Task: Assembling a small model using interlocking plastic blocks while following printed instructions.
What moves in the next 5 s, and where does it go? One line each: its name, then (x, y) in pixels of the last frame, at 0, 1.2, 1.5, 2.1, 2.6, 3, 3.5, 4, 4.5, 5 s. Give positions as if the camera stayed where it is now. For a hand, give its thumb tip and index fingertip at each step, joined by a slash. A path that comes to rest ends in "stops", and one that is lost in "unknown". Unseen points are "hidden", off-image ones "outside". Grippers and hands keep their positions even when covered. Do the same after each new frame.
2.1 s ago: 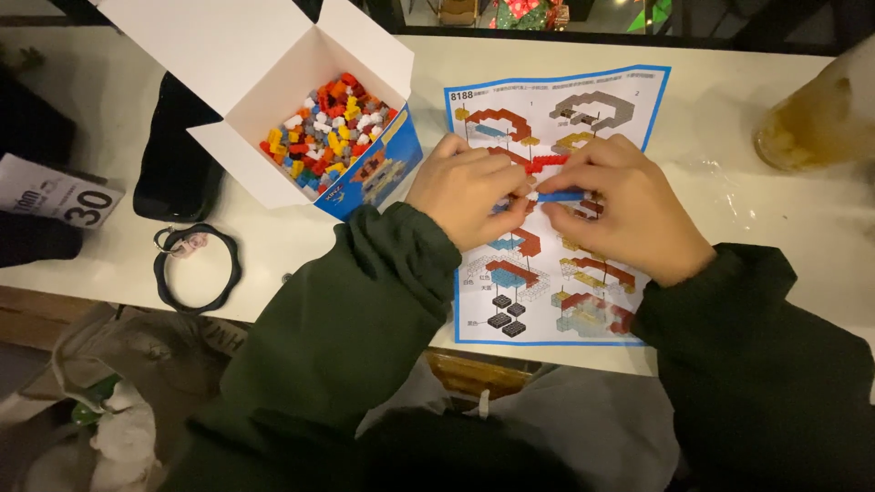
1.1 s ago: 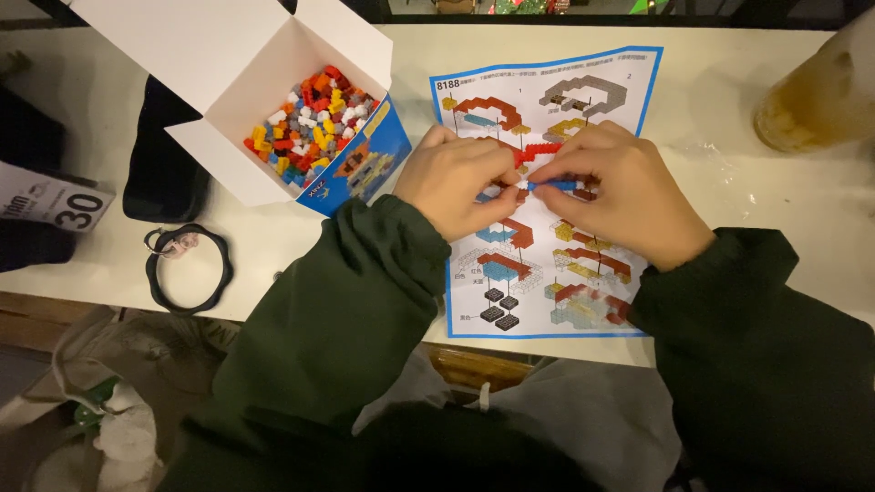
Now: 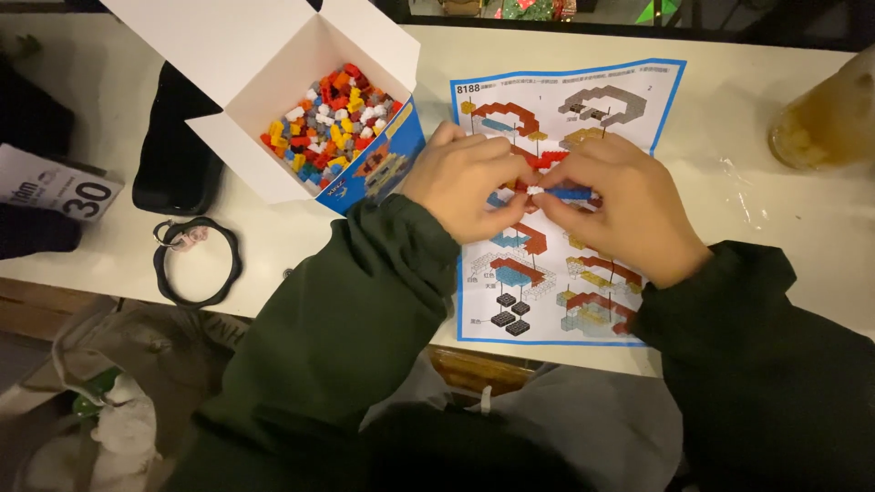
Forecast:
red, blue and white block assembly: (562, 175) (562, 181) (581, 156) (590, 153) (587, 154) (586, 154) (586, 154) (584, 151) (584, 141) (581, 157)
left hand: (522, 198)/(525, 184) (517, 198)/(519, 154) (537, 173)/(536, 149) (540, 161)/(530, 156) (539, 161)/(531, 157) (538, 162)/(530, 159) (538, 161)/(529, 159) (537, 160)/(528, 159) (539, 157)/(536, 134) (555, 188)/(549, 126)
right hand: (543, 196)/(546, 186) (545, 203)/(545, 189) (550, 180)/(568, 176) (559, 180)/(569, 182) (559, 182)/(567, 182) (557, 181)/(565, 183) (556, 181)/(564, 183) (551, 180)/(563, 183) (561, 184)/(563, 175) (560, 189)/(567, 187)

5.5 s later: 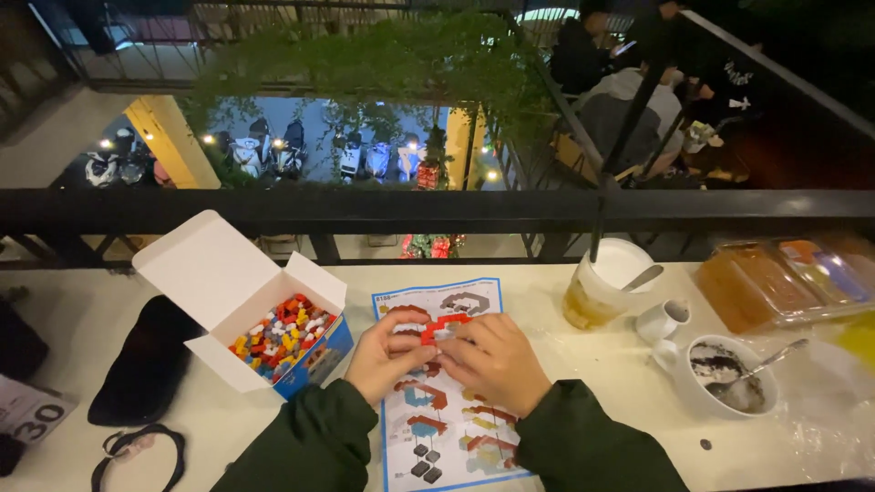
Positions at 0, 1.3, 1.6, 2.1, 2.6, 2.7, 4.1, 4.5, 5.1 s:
red, blue and white block assembly: (448, 331) (459, 333) (459, 335) (460, 334) (457, 339) (457, 340) (456, 339) (459, 334) (458, 349)
left hand: (435, 350)/(430, 322) (425, 345)/(426, 322) (426, 346)/(428, 321) (427, 346)/(428, 321) (432, 352)/(435, 323) (434, 354)/(436, 324) (435, 353)/(435, 318) (431, 349)/(434, 314) (429, 359)/(439, 340)
right hand: (437, 360)/(443, 344) (434, 342)/(446, 333) (433, 344)/(446, 336) (437, 339)/(448, 338) (436, 346)/(445, 344) (436, 351)/(443, 344) (442, 346)/(440, 346) (442, 344)/(448, 339) (459, 360)/(455, 344)

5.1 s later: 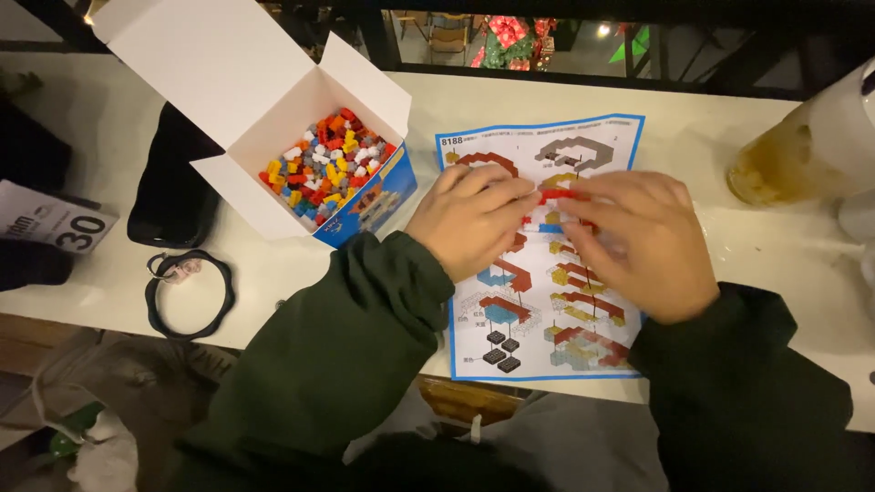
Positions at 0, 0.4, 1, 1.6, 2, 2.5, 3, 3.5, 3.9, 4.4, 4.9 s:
small white block: hidden hidden hidden hidden hidden hidden hidden hidden hidden (351, 122) (543, 204)
left hand: (517, 219)/(535, 196) (528, 217)/(528, 208) (522, 220)/(526, 213) (499, 240)/(501, 144) (511, 241)/(465, 110) (512, 240)/(458, 105) (511, 240)/(465, 105) (489, 219)/(444, 91) (491, 214)/(448, 96) (509, 234)/(475, 117) (469, 201)/(489, 147)
right hand: (563, 228)/(560, 205) (542, 221)/(546, 199) (551, 216)/(547, 186) (570, 242)/(577, 171) (537, 239)/(553, 170) (536, 234)/(550, 181) (547, 223)/(549, 165) (330, 123)/(341, 123) (323, 125)/(345, 121) (361, 136)/(371, 116) (552, 212)/(550, 200)

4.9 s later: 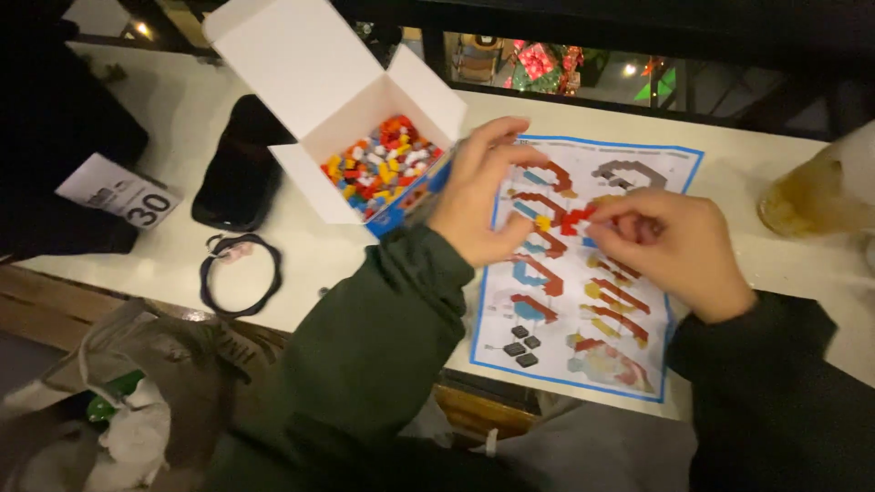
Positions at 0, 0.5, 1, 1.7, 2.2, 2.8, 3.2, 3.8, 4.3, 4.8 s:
red, blue and white block assembly: (585, 223) (593, 225) (597, 228) (591, 229) (594, 230) (593, 229) (593, 225) (593, 213) (677, 92) (638, 114)
small white block: (584, 225) (574, 258) (585, 247) (575, 251) (572, 252) (585, 255) (594, 257) (605, 255) (663, 173) (650, 172)
left hand: (516, 215)/(541, 166) (555, 248)/(567, 223) (561, 244)/(569, 235) (561, 247)/(568, 236) (560, 247)/(570, 239) (565, 246)/(563, 243) (572, 253)/(564, 240) (580, 247)/(577, 229) (661, 148)/(638, 101) (636, 170)/(601, 107)
right hand: (592, 234)/(592, 222) (584, 265)/(583, 254) (593, 252)/(594, 240) (582, 256)/(583, 249) (578, 250)/(599, 260) (581, 256)/(588, 258) (595, 272)/(604, 254) (606, 265)/(606, 247) (656, 183)/(662, 162) (647, 180)/(659, 154)

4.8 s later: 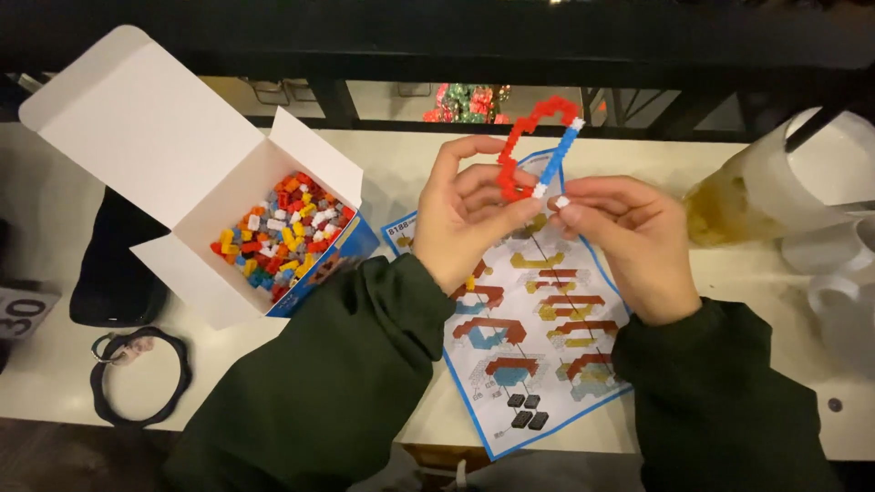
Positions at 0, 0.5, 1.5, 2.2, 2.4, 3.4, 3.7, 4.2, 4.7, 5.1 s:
red, blue and white block assembly: (539, 148) (546, 160) (550, 164) (543, 166) stops
left hand: (543, 212)/(500, 145) (548, 219)/(506, 153) (548, 223)/(510, 160) (549, 227)/(511, 160) (549, 228)/(513, 164) (541, 222)/(506, 177) (542, 222)/(506, 181) (546, 218)/(516, 166) (551, 225)/(532, 172) (547, 223)/(529, 171)
right hand: (560, 213)/(569, 182) (559, 214)/(588, 192) (559, 214)/(584, 198) (557, 213)/(586, 205) (554, 214)/(584, 209) (552, 216)/(581, 218) stops

